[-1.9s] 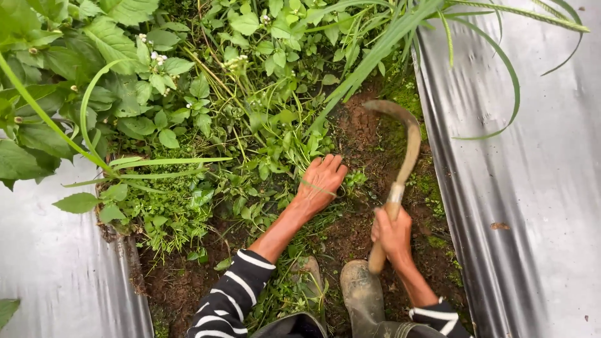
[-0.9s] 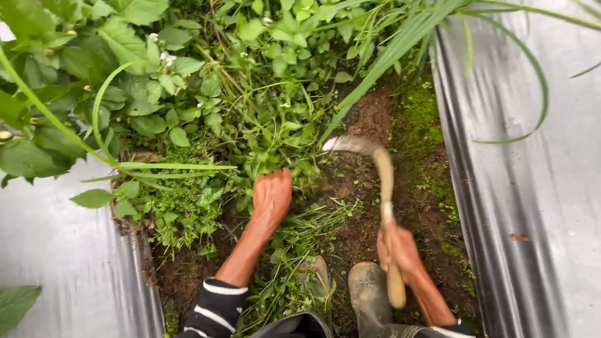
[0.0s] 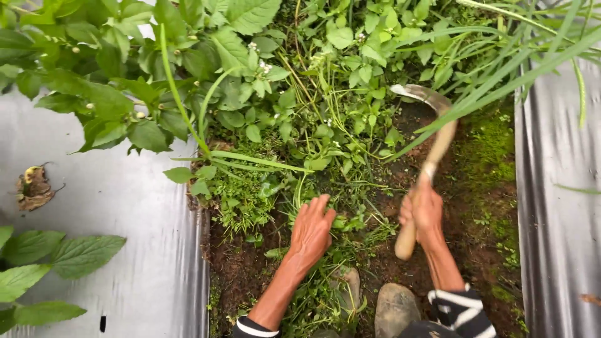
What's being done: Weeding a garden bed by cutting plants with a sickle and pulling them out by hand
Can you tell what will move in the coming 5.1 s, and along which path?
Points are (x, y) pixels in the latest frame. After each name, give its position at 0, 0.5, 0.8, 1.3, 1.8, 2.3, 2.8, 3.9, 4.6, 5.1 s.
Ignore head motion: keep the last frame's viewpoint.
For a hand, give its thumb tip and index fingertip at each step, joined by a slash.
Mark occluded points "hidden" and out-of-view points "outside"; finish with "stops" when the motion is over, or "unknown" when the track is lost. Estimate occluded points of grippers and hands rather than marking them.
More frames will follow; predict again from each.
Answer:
sickle with wooden handle: (433, 158) (401, 198) (408, 203) (416, 209) (416, 200) (446, 220) (376, 188) (383, 209) (373, 214) (431, 226)
bunch of long-stemmed leafy weeds: (331, 146) (331, 146) (331, 146) (333, 149) (329, 154) (322, 184) (313, 213) (348, 190) (301, 201) (300, 201)
left hand: (317, 226)/(329, 218) (334, 209)/(347, 199) (345, 202)/(346, 180) (367, 184)/(324, 157) (332, 202)/(309, 175) (323, 240)/(314, 209) (269, 291)/(293, 266) (357, 225)/(341, 201) (281, 210)/(284, 203) (290, 201)/(302, 185)
right hand: (424, 176)/(410, 199) (396, 219)/(395, 242) (405, 228)/(404, 251) (411, 235)/(407, 256) (410, 222)/(402, 239) (423, 242)/(422, 266) (376, 219)/(385, 229) (378, 240)/(386, 243) (382, 237)/(386, 243) (417, 252)/(424, 265)

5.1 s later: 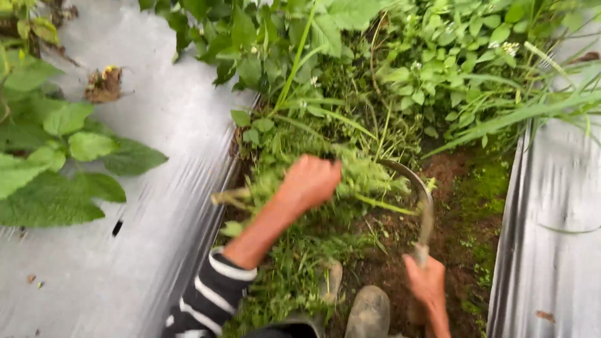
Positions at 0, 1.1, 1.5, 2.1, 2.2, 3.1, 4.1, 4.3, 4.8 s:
sickle with wooden handle: (424, 238) (446, 205) (395, 188) (439, 227) (439, 222) (379, 211) (413, 230) (404, 221) (387, 242)
bunch of long-stemmed leafy weeds: (329, 178) (334, 224) (336, 206) (351, 201) (351, 201) (338, 257) (325, 240) (315, 258) (305, 289)
left hand: (324, 172)/(335, 165) (330, 232)/(319, 223) (330, 218)/(335, 190) (350, 195)/(369, 147) (351, 194)/(368, 148) (326, 273)/(336, 257) (325, 254)/(315, 242) (318, 270)/(304, 258) (326, 291)/(305, 269)
right hand: (405, 258)/(409, 270) (422, 221)/(422, 228) (386, 199)/(384, 209) (418, 249)/(422, 258) (417, 244)/(422, 252) (378, 231)/(380, 239) (414, 247)/(394, 249) (405, 237)/(387, 240) (385, 258)/(380, 272)

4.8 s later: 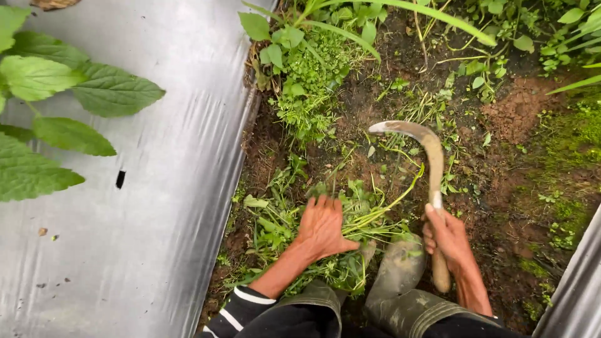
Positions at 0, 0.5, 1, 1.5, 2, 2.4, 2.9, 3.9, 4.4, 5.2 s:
sickle with wooden handle: (435, 188) (426, 191) (425, 193) (416, 183) (446, 166) (392, 193) (454, 185) (524, 208) (461, 201) (449, 177)
bunch of long-stemmed leafy weeds: (333, 230) (334, 238) (333, 244) stops
left hand: (361, 244)/(337, 219) (373, 226)/(365, 208) (368, 225)/(364, 219) (365, 221)/(363, 219) (363, 220)/(364, 218) (363, 219)/(364, 217) (367, 222)/(367, 213) (476, 169)/(488, 147) (407, 162)/(405, 164) (401, 175)/(393, 180)
right hand: (431, 207)/(422, 221) (428, 206)/(423, 227) (430, 205)/(422, 224) (419, 199)/(417, 219) (427, 191)/(421, 206) (405, 203)/(403, 221) (433, 213)/(429, 226) (500, 227)/(477, 226) (459, 220)/(437, 226) (451, 195)/(436, 208)

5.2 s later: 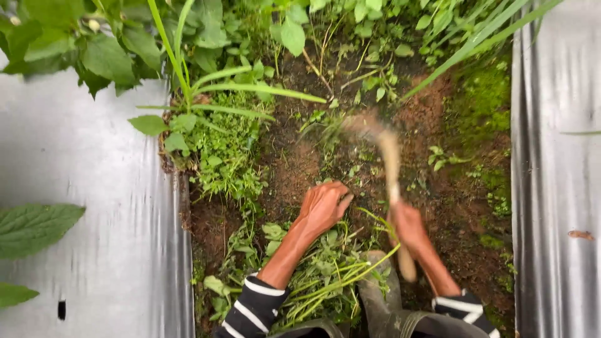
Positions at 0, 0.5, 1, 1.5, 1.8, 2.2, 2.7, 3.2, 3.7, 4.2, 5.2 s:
sickle with wooden handle: (393, 182) (415, 164) (405, 184) (419, 182) (421, 180) (405, 180) (392, 173) (363, 176) (387, 151) (390, 146) (353, 157)
right hand: (400, 198)/(392, 214) (405, 188)/(392, 203) (405, 205)/(395, 219) (417, 201)/(406, 217) (414, 201)/(402, 218) (402, 204)/(392, 220) (392, 189)/(385, 206) (373, 188)/(370, 208) (381, 175)/(372, 192) (381, 169)/(372, 187) (363, 166)/(360, 185)

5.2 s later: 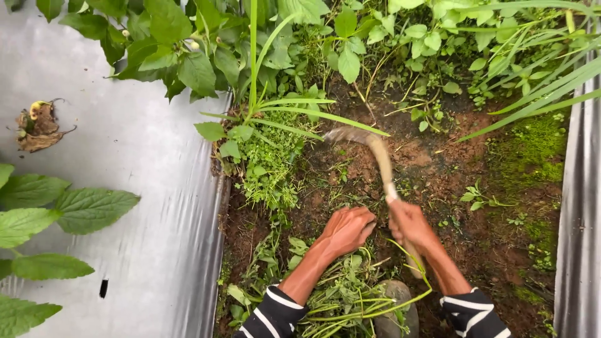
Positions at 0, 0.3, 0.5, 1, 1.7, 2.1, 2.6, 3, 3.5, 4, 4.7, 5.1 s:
sickle with wooden handle: (388, 183) (375, 198) (413, 182) (468, 194) (418, 223) (430, 222) (416, 216) (406, 202) (412, 159) (389, 145) (370, 129) (377, 141)
left hand: (373, 228)/(371, 224) (372, 226)/(370, 223) (374, 224)/(373, 222) (366, 216)/(353, 188) (373, 222)/(369, 226) (375, 222)/(371, 223) (357, 233)/(350, 237) (323, 215)/(323, 210) (266, 183)/(263, 169) (280, 234)/(291, 227) (300, 227)/(307, 230) (279, 169)/(280, 161)
right hand: (398, 193)/(393, 212) (385, 211)/(388, 230) (404, 205)/(399, 221) (449, 213)/(437, 228) (419, 247)/(413, 262) (424, 244)/(416, 261) (410, 237)/(412, 257) (398, 234)/(403, 236) (403, 187)/(416, 192) (373, 170)/(387, 184) (361, 156)/(376, 167) (365, 167)/(375, 176)

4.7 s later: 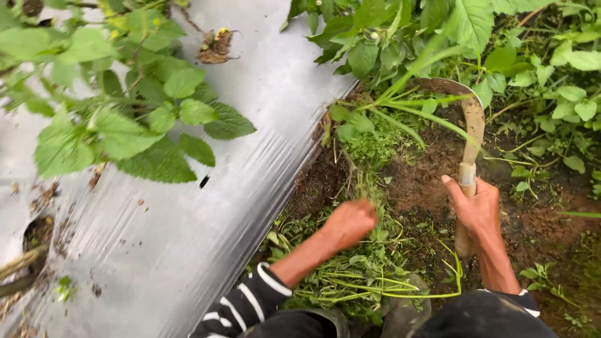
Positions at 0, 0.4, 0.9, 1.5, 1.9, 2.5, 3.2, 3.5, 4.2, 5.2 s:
sickle with wooden handle: (469, 161) (467, 175) (456, 181) (461, 183) (460, 186) (463, 186) (464, 186) (467, 185) (465, 185) (470, 192)
long-bladed grass tuft: (380, 102) (380, 102) (384, 101) (384, 110) (385, 144) (401, 204) (391, 159) (403, 177) (367, 183) (371, 246)
left hand: (358, 213)/(363, 218) (366, 157)/(370, 151) (371, 195)/(375, 197) (336, 141)/(339, 130) (333, 162)/(343, 146) (358, 220)/(356, 223) (349, 175)/(355, 174) (358, 183)/(361, 182) (351, 185)/(358, 177) (353, 214)/(355, 220)
right hand: (446, 181)/(455, 197) (442, 192)/(448, 205) (434, 198)/(441, 213) (439, 202)/(444, 214) (438, 202)/(445, 217) (441, 204)/(446, 217) (442, 203)/(447, 215) (446, 202)/(451, 216) (444, 199)/(449, 214) (445, 207)/(450, 216)

